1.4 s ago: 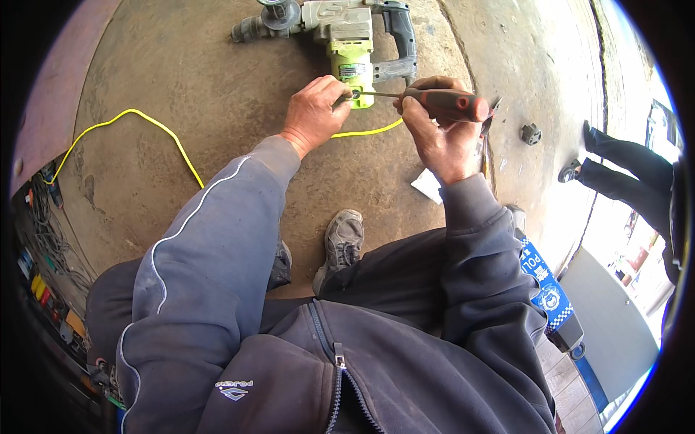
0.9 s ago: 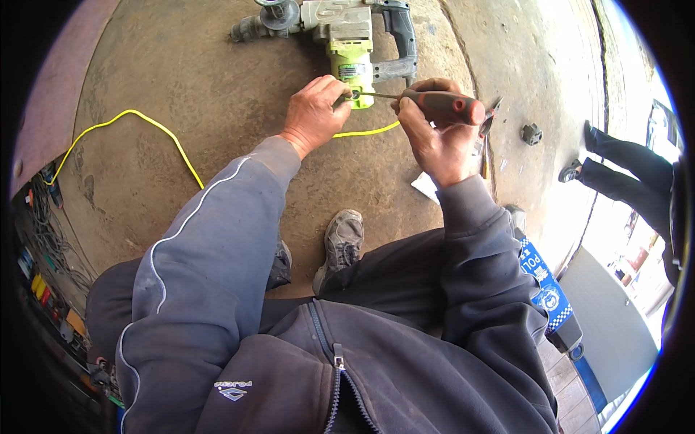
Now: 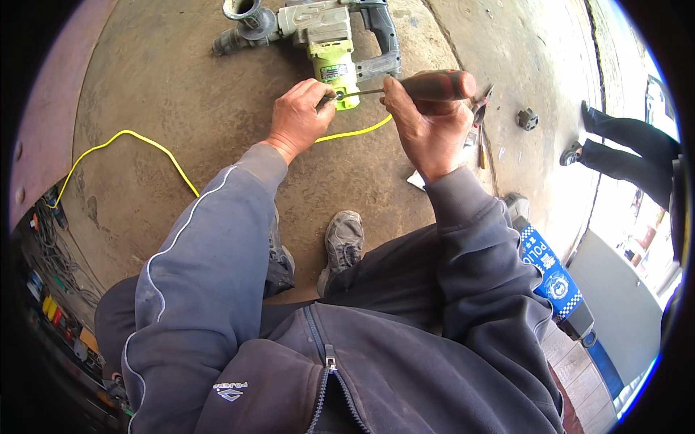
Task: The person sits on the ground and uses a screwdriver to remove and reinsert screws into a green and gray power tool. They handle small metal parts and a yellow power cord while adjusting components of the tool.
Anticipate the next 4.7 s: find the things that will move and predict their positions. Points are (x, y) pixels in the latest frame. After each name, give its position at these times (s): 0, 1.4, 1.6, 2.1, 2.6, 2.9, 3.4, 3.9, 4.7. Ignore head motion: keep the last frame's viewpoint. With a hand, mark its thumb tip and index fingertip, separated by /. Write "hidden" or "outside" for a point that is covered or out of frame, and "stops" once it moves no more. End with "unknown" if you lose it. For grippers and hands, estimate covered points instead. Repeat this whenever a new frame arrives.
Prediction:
red and black screwdriver: (415, 87) (326, 196) stops
orange-handled screwdriver: (481, 150) (481, 150) (488, 147) (489, 143) (505, 132) (495, 109) (473, 107) (467, 101) (461, 100)
right hand: (383, 89)/(394, 86) (497, 153)/(502, 146) (486, 168)/(489, 158) (481, 155)/(485, 155) (498, 139)/(501, 142) (485, 118)/(490, 116) (463, 114)/(468, 110) (453, 111)/(459, 103) (451, 110)/(456, 103)

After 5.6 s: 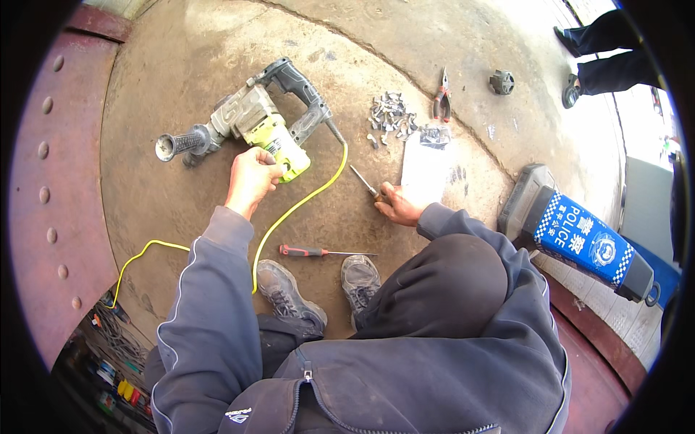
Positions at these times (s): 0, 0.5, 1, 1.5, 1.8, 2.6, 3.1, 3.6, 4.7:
right hand: (380, 204)/(389, 195) (406, 128)/(406, 127) (403, 165)/(398, 151) (390, 142)/(388, 127) (392, 148)/(390, 131) (472, 133)/(480, 128) (442, 108)/(447, 107) (457, 103)/(458, 101) (398, 136)/(405, 118)

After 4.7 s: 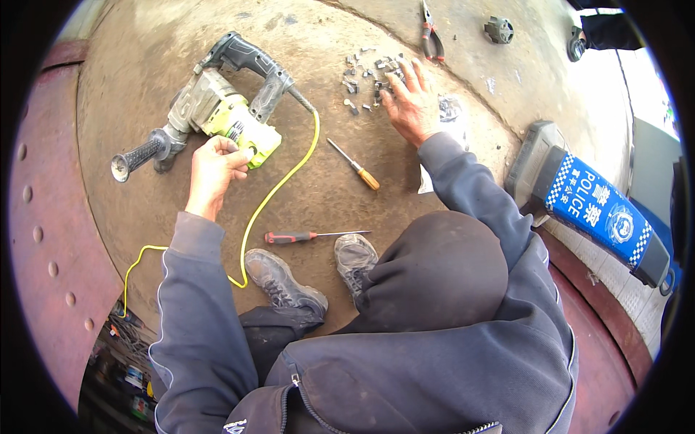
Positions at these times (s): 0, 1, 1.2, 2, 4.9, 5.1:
green and gray rotary hammer with yellow cord: (219, 104) (221, 105) (221, 103) (217, 107) (175, 92) (172, 91)
pile of small metal parts: (375, 78) (390, 71) (405, 70) (383, 75) stops
left hand: (250, 151)/(238, 150) (248, 151)/(238, 149) (250, 150)/(242, 147) (201, 147)/(193, 147) (126, 120)/(124, 120) (116, 120)/(113, 116)
right hand: (382, 96)/(388, 75) (357, 114)/(351, 93) (354, 89)/(349, 70) (301, 97)/(303, 91) (498, 318)/(496, 300) (485, 290)/(494, 274)

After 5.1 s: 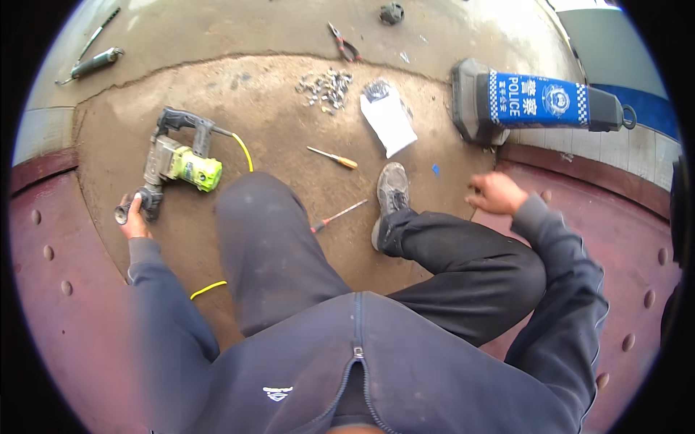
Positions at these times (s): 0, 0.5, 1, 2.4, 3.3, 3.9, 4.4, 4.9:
green and gray rotary hammer with yellow cord: (176, 161) (160, 172) (155, 176) (238, 127) stops
small black cap: hidden hidden (438, 102) (415, 133) hidden hidden hidden hidden
left hand: (137, 196)/(132, 195) (112, 207)/(110, 213) (110, 211)/(108, 215) (180, 126)/(182, 136) (247, 173)/(247, 171) (260, 167)/(258, 169) (263, 167)/(258, 167) (271, 170)/(262, 165)
right hand: (471, 201)/(474, 189) (380, 138)/(387, 130) (435, 102)/(438, 98) (416, 136)/(413, 133) (277, 168)/(276, 164) (286, 160)/(284, 160) (270, 162)/(271, 164) (271, 162)/(269, 160)

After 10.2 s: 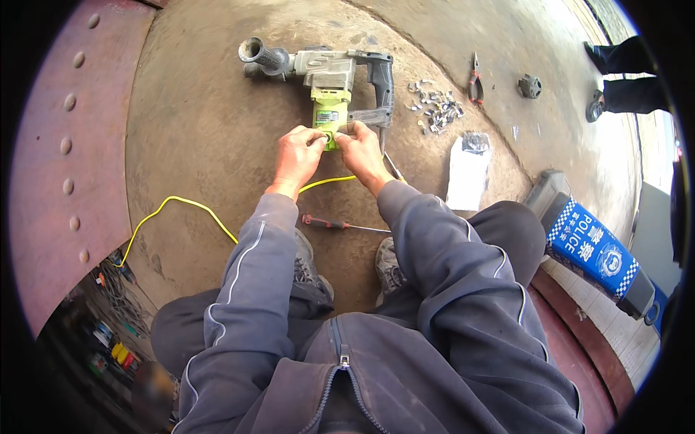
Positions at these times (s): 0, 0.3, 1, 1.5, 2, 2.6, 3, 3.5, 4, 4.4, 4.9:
left hand: (322, 139)/(322, 136) (323, 140)/(321, 136) (324, 137)/(320, 135) (321, 138)/(318, 135) (325, 137)/(317, 132) (331, 136)/(323, 132) (330, 135)/(323, 131) (332, 136)/(323, 133) stops
right hand: (336, 133)/(339, 132) (339, 132)/(340, 132) (336, 132)/(338, 131) (335, 132)/(337, 131) (338, 133)/(340, 133) (364, 139)/(358, 132) (344, 133)/(341, 134) (344, 134)/(339, 133) (342, 136)/(343, 133) stops

